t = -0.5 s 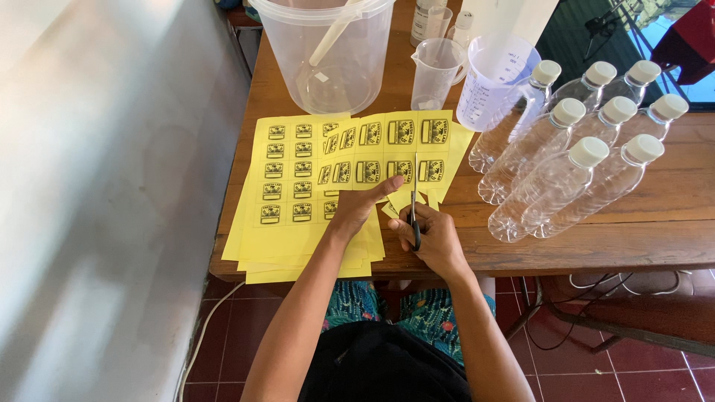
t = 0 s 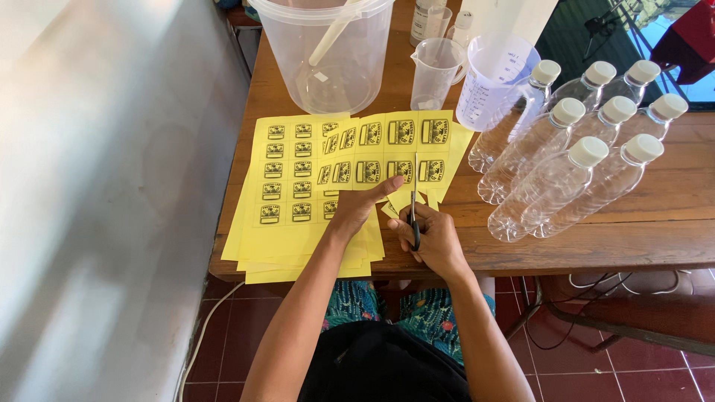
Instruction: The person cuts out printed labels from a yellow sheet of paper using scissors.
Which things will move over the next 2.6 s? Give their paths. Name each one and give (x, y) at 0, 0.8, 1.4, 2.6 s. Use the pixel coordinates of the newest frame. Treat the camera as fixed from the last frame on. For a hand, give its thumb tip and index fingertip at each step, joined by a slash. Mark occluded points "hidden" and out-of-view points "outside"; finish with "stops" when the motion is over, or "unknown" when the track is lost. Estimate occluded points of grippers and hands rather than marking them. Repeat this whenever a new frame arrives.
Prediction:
black-handled scissors: (413, 213) (413, 214) (414, 214) (441, 205)
trimmed yellow sheet of printed labels: (383, 152) (383, 152) (371, 141) (379, 157)
left hand: (403, 192)/(393, 181) (399, 194)/(392, 179) (379, 168)/(378, 182) (378, 190)/(367, 169)
right hand: (390, 222)/(398, 227) (390, 221)/(398, 228) (388, 222)/(396, 228) (407, 209)/(422, 200)

